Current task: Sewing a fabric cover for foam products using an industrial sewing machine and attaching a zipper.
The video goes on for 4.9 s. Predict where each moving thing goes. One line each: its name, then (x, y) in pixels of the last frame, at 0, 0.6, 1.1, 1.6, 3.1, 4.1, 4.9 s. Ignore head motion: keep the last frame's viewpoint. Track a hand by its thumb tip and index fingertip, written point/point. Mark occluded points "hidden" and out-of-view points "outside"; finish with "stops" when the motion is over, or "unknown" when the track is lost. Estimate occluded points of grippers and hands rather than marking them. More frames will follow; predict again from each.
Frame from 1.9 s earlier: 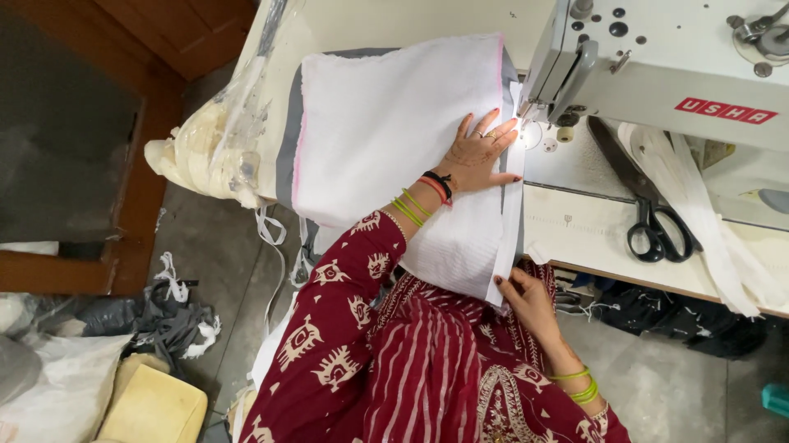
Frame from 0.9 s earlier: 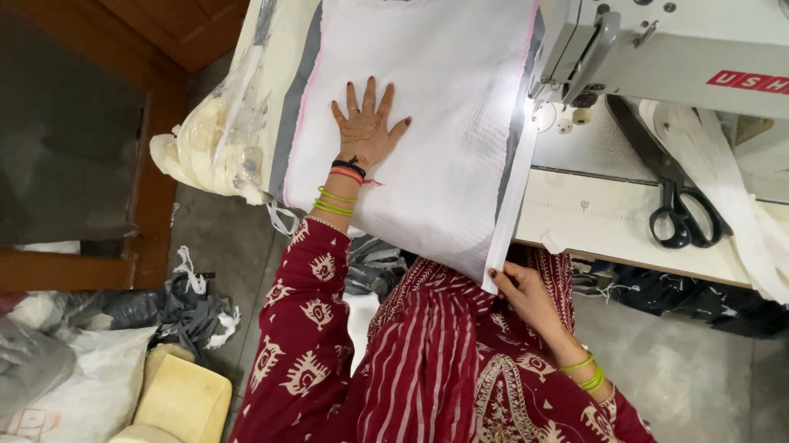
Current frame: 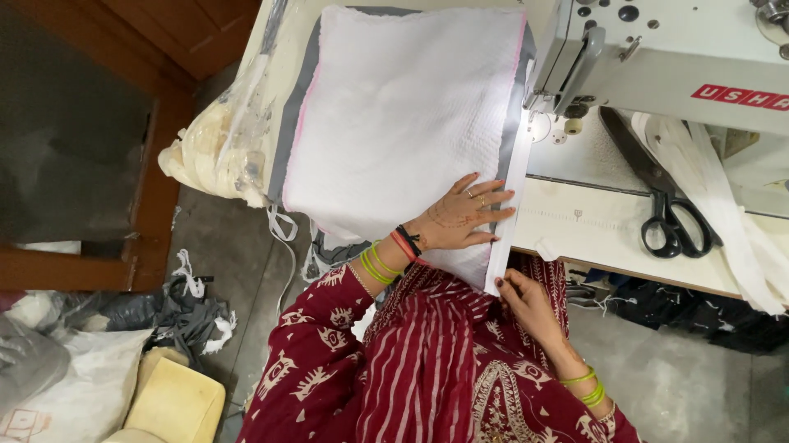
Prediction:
white and grey fabric cover with zipper: (407, 133) (402, 127) (403, 119) (404, 132) (401, 121) (395, 92) (394, 87)
left hand: (495, 239)/(513, 214) (506, 190)/(521, 168) (507, 160)/(513, 120) (389, 146)/(365, 113) (501, 229)/(513, 201) (524, 188)/(526, 156) (493, 188)/(517, 148)
right hand: (499, 283)/(493, 286) (531, 282)/(526, 278) (548, 242)/(543, 232) (538, 258)/(520, 238) (563, 230)/(563, 219) (565, 229)/(564, 220) (599, 246)/(597, 234)

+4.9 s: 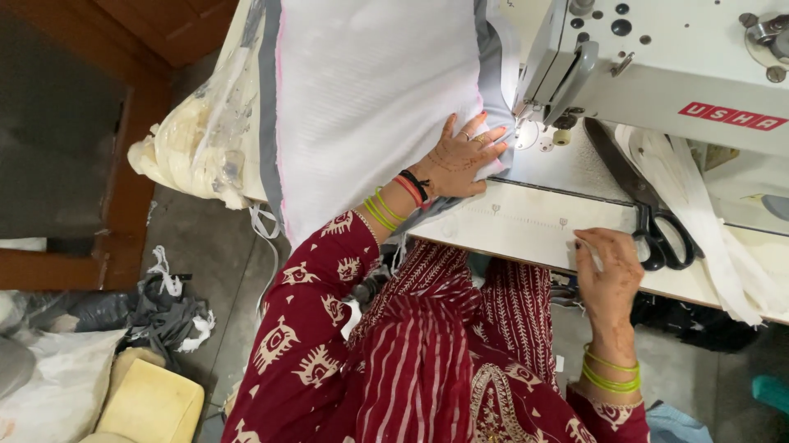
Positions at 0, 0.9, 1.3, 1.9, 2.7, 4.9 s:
white and grey fabric cover with zipper: (380, 81) (368, 81) (368, 89) (368, 90) (373, 109) (391, 219)
large black tailor scissors: (646, 198) (595, 216) (524, 231) (517, 230) (565, 238) (633, 246)
left hand: (479, 186)/(503, 146) (471, 169)/(492, 138) (477, 173)/(493, 139) (473, 183)/(491, 149) (478, 239)/(488, 214) (52, 35)/(59, 61)
right hand: (582, 244)/(580, 233) (613, 248)/(613, 246) (576, 251)/(537, 267) (559, 246)/(529, 260) (581, 269)/(580, 265) unknown

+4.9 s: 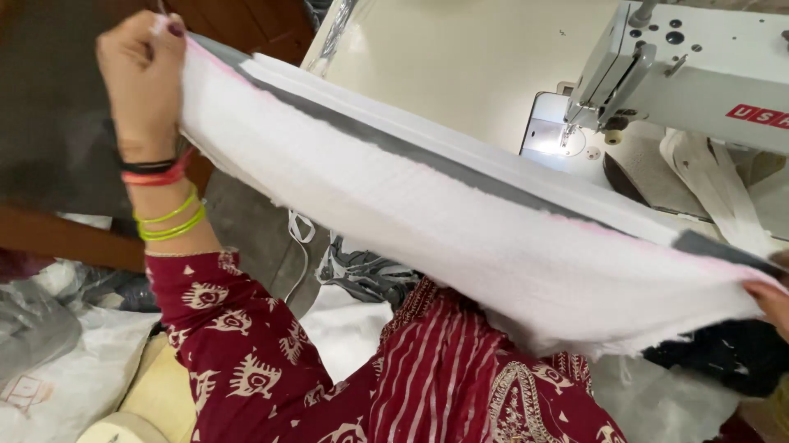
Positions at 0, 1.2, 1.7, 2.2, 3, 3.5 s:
left hand: (180, 24)/(180, 47) (551, 211)/(553, 197) (555, 201)/(546, 193) (544, 216)/(557, 216) (544, 211)/(551, 208) (550, 222)/(560, 218)

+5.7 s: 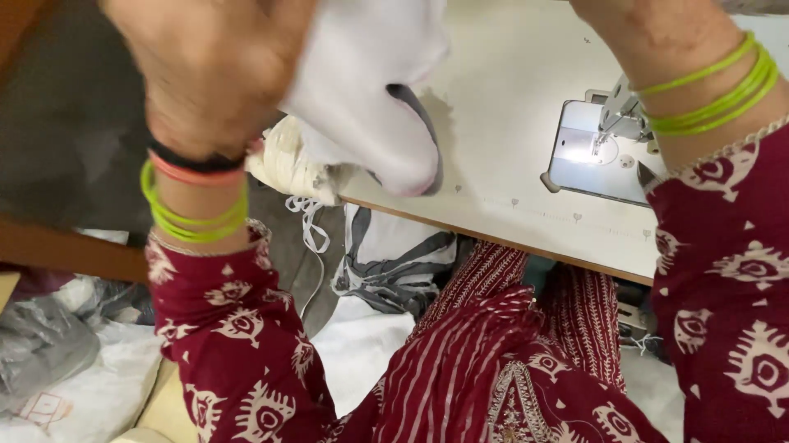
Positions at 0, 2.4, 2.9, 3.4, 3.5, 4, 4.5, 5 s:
white and grey fabric cover with zipper: (364, 80) (461, 172) (464, 166) (461, 163) (459, 162) (463, 136) (487, 141) (475, 149)
left hand: outside/(278, 6) (567, 242)/(587, 193) (570, 238)/(588, 195) (563, 244)/(582, 210) (563, 240)/(582, 207) (565, 198)/(581, 184) (461, 231)/(451, 224) (398, 316)/(394, 303)

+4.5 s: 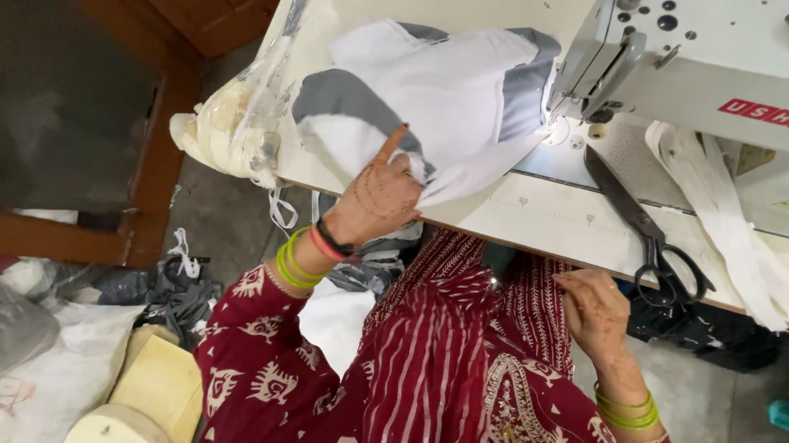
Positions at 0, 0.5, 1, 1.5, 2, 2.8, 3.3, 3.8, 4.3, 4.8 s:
white and grey fabric cover with zipper: (432, 108) (414, 117) (413, 147) (448, 169) (431, 157) (424, 133) (419, 129) stops
left hand: (413, 206)/(403, 199) (341, 301)/(335, 289) (382, 269)/(387, 262) (457, 304)/(475, 282) (400, 171)/(374, 136) (355, 121)/(327, 107) (323, 118)/(314, 119) (360, 149)/(356, 147) (343, 139)/(338, 141) (482, 207)/(488, 186)
right hand: (567, 289)/(560, 277) (464, 267)/(452, 238) (468, 271)/(461, 243) (506, 263)/(493, 253) (495, 275)/(502, 255) (474, 251)/(474, 260) (470, 246)/(470, 261) (472, 245)/(470, 258) (474, 249)/(474, 262) (479, 252)/(478, 263)

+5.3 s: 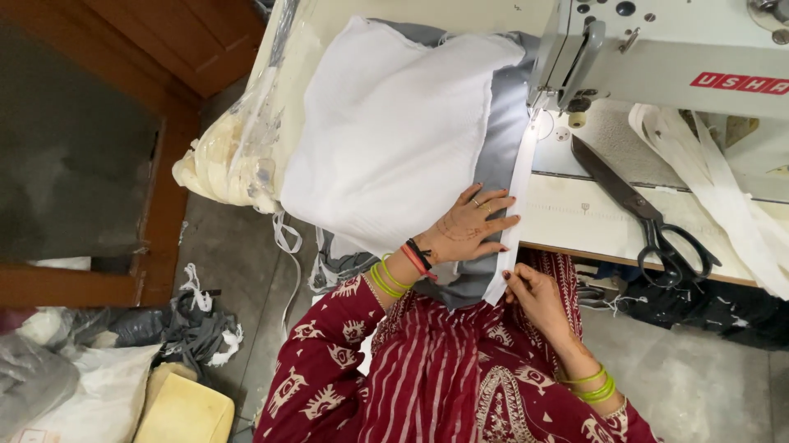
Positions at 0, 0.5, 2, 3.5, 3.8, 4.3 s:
left hand: (502, 249)/(516, 220) (506, 227)/(519, 200) (409, 163)/(392, 135) (481, 220)/(486, 208) (487, 250)/(504, 235) (491, 240)/(510, 221)
right hand: (504, 276)/(506, 287) (516, 285)/(513, 271) (508, 291)/(505, 274) (508, 255)/(508, 247) (512, 258)/(512, 250) (548, 248)/(548, 241)

